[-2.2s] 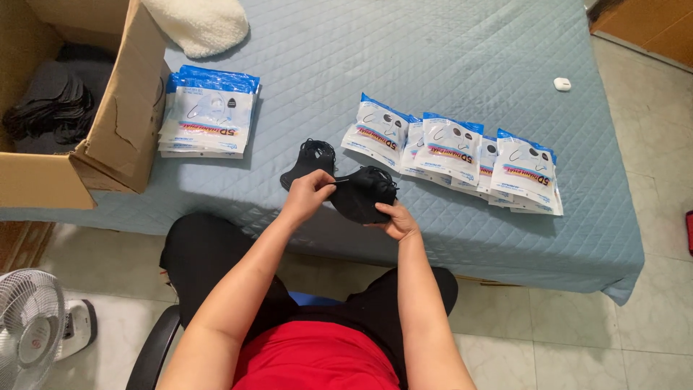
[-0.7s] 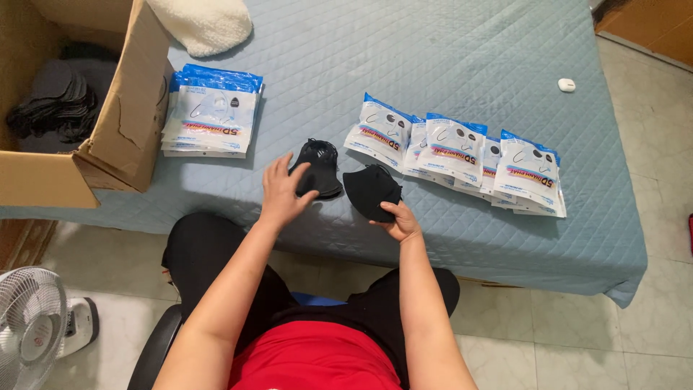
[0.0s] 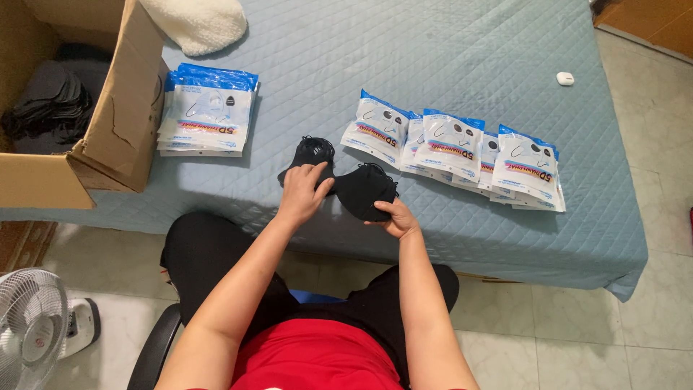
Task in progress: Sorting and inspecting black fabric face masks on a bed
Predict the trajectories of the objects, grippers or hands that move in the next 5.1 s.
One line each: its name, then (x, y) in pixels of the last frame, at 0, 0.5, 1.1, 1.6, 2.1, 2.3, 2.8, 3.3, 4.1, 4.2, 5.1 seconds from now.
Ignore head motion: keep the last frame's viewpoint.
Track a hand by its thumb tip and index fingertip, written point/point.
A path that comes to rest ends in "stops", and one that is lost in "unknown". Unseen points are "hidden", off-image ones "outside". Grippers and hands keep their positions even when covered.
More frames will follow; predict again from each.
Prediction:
black face mask: hidden (359, 191) (311, 169) (310, 171) (311, 170) (311, 168) (308, 165) (308, 165) hidden hidden hidden
black face mask: hidden hidden hidden hidden hidden hidden hidden (361, 193) (312, 167) stops
left hand: (332, 180)/(326, 164) (334, 186)/(333, 180) (289, 174)/(289, 164) (293, 182)/(286, 169) (298, 197)/(287, 168) (297, 196)/(286, 168) (335, 189)/(328, 175) (333, 192)/(333, 188) (285, 175)/(285, 165) (286, 176)/(285, 166) (344, 191)/(339, 176)

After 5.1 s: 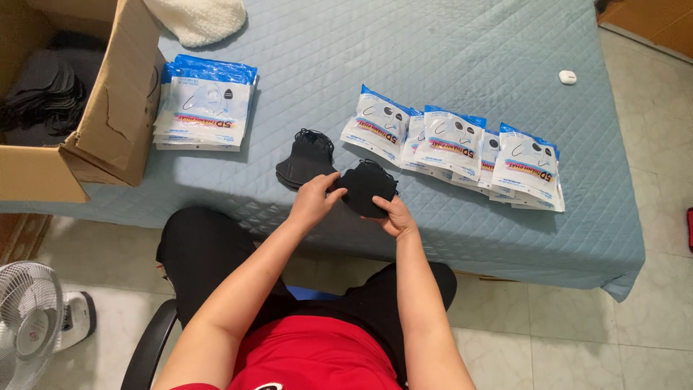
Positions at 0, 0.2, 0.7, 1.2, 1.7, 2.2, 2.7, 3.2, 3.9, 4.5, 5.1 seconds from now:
black face mask: (366, 188) (366, 189) (340, 175) (310, 164) stops
left hand: (343, 188)/(338, 173) (340, 188)/(342, 177) (313, 165)/(314, 159) (284, 168)/(284, 162) (283, 170)/(283, 164) (283, 170)/(284, 164) (284, 170)/(285, 164) (283, 170)/(284, 164) (282, 167)/(282, 161) (343, 188)/(339, 170) (338, 187)/(340, 181)

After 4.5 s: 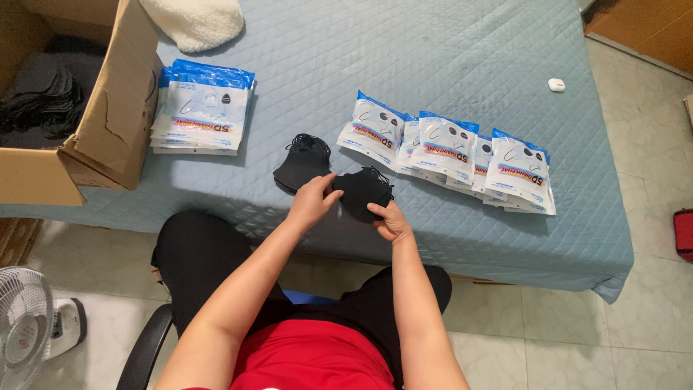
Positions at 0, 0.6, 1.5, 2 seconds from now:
black face mask: (362, 194) (360, 195) (308, 169) (307, 169)
left hand: (340, 192)/(336, 174) (335, 190)/(337, 184) (283, 174)/(281, 165) (283, 174)/(282, 167)

